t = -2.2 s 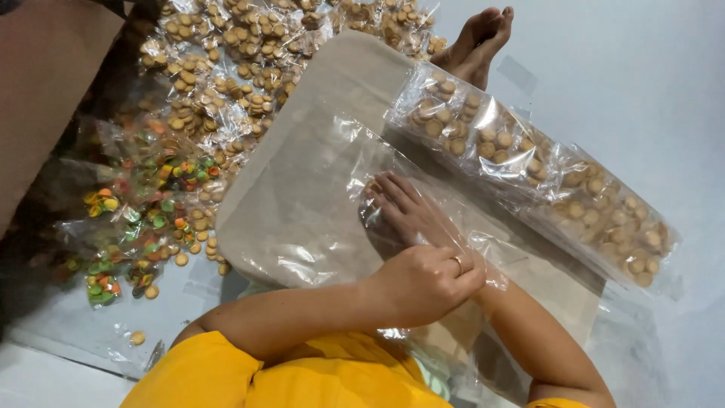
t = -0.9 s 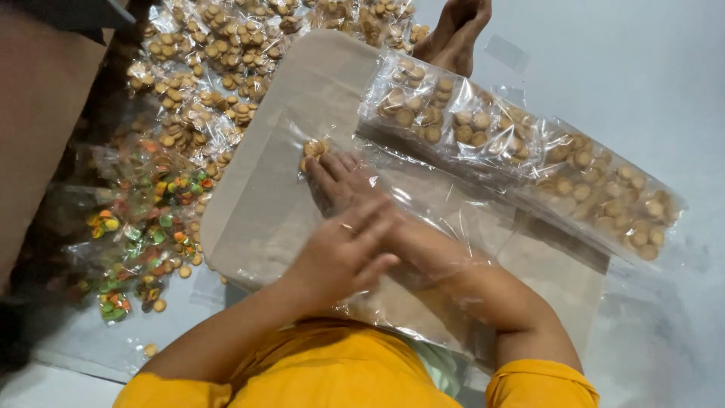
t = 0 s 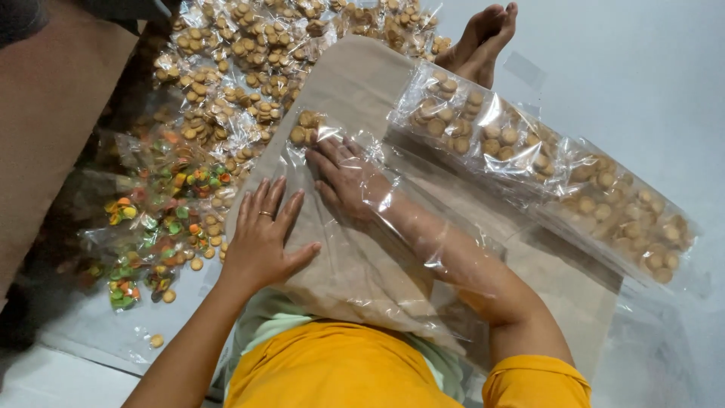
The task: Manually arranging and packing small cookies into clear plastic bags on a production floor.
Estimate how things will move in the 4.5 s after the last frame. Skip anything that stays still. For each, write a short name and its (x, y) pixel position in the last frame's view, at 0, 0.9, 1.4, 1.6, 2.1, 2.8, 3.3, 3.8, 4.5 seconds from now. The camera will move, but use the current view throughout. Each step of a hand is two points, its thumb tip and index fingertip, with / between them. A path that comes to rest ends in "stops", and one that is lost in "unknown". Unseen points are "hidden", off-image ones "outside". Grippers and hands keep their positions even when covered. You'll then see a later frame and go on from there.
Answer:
left hand: (319, 250)/(302, 192) (309, 240)/(292, 193) (308, 233)/(293, 183) (306, 236)/(289, 189) (303, 235)/(289, 193) stops
right hand: (318, 188)/(308, 150) (491, 258)/(494, 230) (525, 256)/(524, 239) (503, 266)/(518, 234) (479, 262)/(490, 234) (479, 259)/(491, 232) (480, 258)/(492, 232) (483, 255)/(494, 230) (485, 256)/(495, 231)

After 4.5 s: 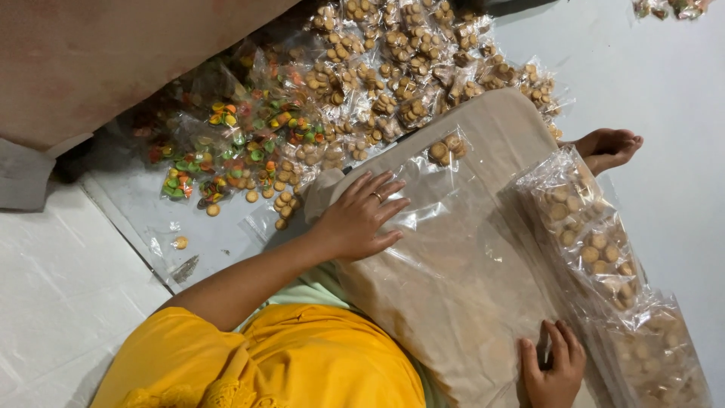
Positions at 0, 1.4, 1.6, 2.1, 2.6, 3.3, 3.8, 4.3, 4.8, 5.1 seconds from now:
left hand: (399, 232)/(404, 198) (373, 156)/(376, 130) (375, 133)/(374, 112) (363, 100)/(353, 82) (355, 111)/(344, 88) (372, 120)/(376, 92) (369, 120)/(374, 108) (354, 94)/(360, 80) (333, 86)/(336, 74) (327, 83)/(332, 80)
right hand: (525, 343)/(546, 327) (535, 344)/(552, 327) (537, 346)/(555, 330) (535, 348)/(553, 333) (527, 350)/(547, 334) (528, 349)/(550, 331) (526, 353)/(548, 336) (521, 359)/(542, 344) (525, 355)/(546, 340) (541, 362)/(567, 346)

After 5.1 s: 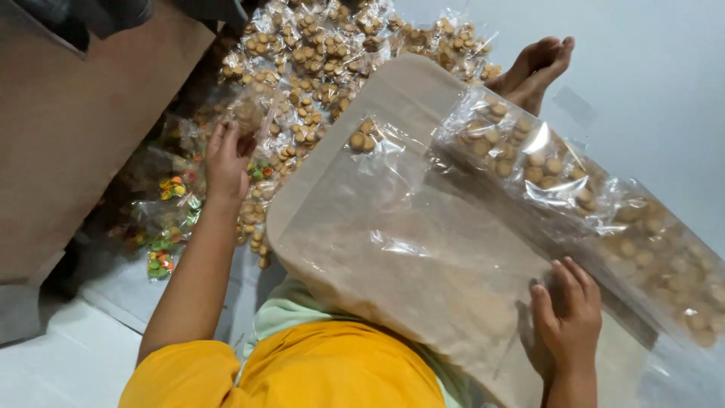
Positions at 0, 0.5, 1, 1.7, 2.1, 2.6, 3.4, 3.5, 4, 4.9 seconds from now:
small packet of round cookies: (249, 116) (483, 286) (474, 269) (491, 281) (485, 289) (497, 291) (498, 290) (499, 289) (500, 291) (536, 296)
left hand: (235, 125)/(239, 120) (462, 277)/(478, 273) (461, 264)/(468, 254) (469, 278)/(481, 268) (470, 280)/(479, 271) (476, 293)/(491, 278) (475, 286)/(484, 271) (474, 286)/(484, 273) (476, 290)/(488, 275) (476, 304)/(477, 296)
right hand: (535, 291)/(553, 266) (495, 322)/(516, 286) (489, 307)/(519, 280) (492, 305)/(506, 280) (486, 307)/(500, 281) (490, 306)/(506, 282) (502, 307)/(509, 289) (501, 308)/(508, 289) (504, 308)/(506, 290) (556, 311)/(561, 296)

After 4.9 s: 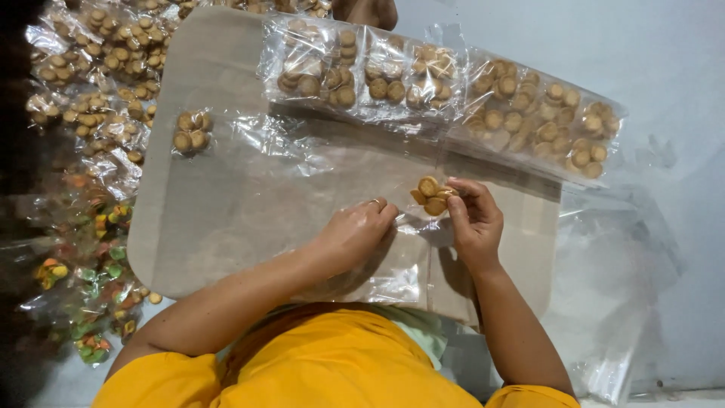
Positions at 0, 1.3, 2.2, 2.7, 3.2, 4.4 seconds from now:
small packet of round cookies: (431, 195) (391, 216) (386, 216) (382, 213) (381, 212) (378, 219)
left hand: (387, 229)/(385, 222) (391, 249)/(386, 247) (390, 249)/(385, 246) (387, 248)/(387, 242) (390, 249)/(389, 242) (300, 236)/(302, 218)
right hand: (452, 199)/(452, 183) (406, 221)/(402, 203) (399, 232)/(395, 204) (391, 234)/(387, 206) (389, 232)/(389, 206) (390, 224)/(387, 206)

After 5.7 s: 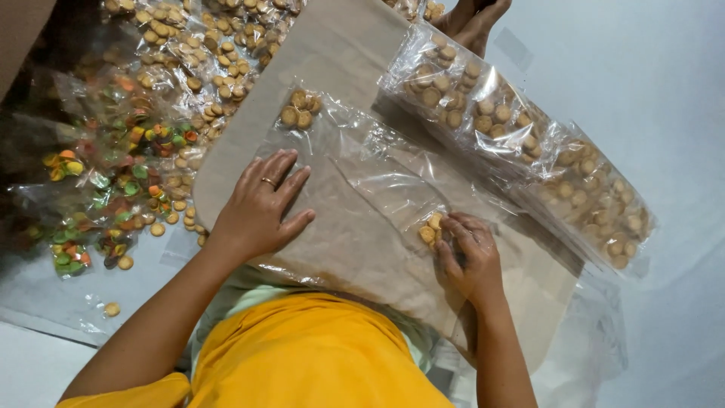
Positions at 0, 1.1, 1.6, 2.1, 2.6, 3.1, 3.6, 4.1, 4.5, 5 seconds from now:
large clear plastic bag: (362, 215) (379, 207) (377, 207) (380, 209) (386, 209) (387, 212) (387, 212) (383, 215) (375, 215) (376, 219)
small packet of round cookies: (433, 229) (443, 230) (444, 230) (442, 232) (448, 234) (443, 232) (437, 228) (442, 230) (444, 232) (431, 237)
left hand: (313, 214)/(310, 171) (298, 193)/(295, 156) (298, 192)/(294, 156) (302, 193)/(300, 158) (407, 267)/(422, 232) (472, 297)/(488, 263) (470, 291)/(495, 262) (469, 297)/(491, 288) (465, 306)/(491, 288) (469, 309)/(487, 301)
right hand: (439, 241)/(443, 219) (452, 239)/(454, 217) (453, 240)/(455, 222) (449, 241)/(451, 220) (454, 244)/(458, 224) (442, 242)/(453, 222) (438, 243)/(444, 219) (442, 244)/(449, 220) (445, 242)/(451, 221) (435, 250)/(439, 230)

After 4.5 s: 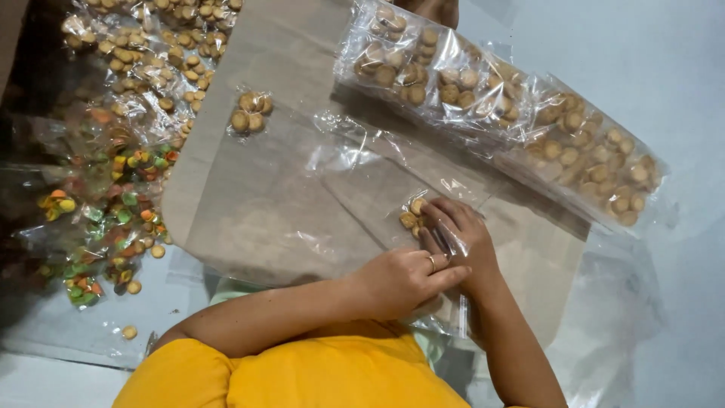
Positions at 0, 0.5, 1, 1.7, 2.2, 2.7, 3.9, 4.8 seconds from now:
large clear plastic bag: (338, 210) (339, 214) (340, 220) (361, 213) (360, 209) (361, 221) (361, 215) (349, 221)
small packet of round cookies: (413, 216) (402, 223) (399, 223) (420, 215) (415, 217) (387, 233) (350, 215) (325, 213)
left hand: (442, 291)/(465, 270) (446, 294)/(463, 283) (448, 302)/(462, 290) (350, 260)/(357, 216) (306, 233)/(296, 180) (304, 233)/(296, 181) (298, 233)/(293, 180) (279, 232)/(266, 168)
right hand: (416, 226)/(420, 204) (409, 236)/(409, 215) (406, 240)/(406, 212) (423, 227)/(426, 202) (421, 231)/(423, 202) (393, 249)/(382, 221) (373, 243)/(356, 210) (358, 245)/(336, 216)

